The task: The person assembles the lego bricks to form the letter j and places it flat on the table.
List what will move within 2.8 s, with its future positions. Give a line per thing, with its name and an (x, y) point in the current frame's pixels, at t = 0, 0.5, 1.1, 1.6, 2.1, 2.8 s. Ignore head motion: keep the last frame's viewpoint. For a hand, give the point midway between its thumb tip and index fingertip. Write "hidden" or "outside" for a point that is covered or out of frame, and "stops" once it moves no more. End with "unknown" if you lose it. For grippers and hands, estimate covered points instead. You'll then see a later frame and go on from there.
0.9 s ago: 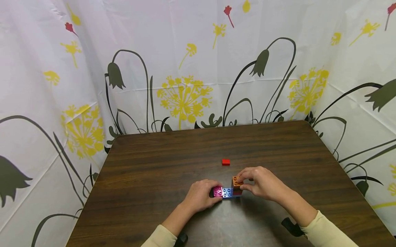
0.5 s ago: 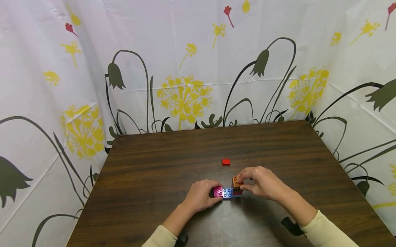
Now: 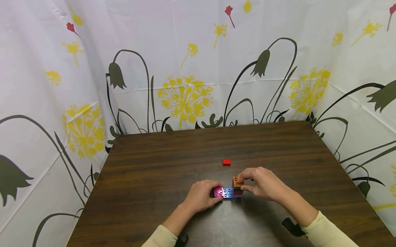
left hand: (216, 192) (215, 192) (213, 191) (209, 192) stops
right hand: (232, 186) (231, 185) (229, 176) (226, 168) stops

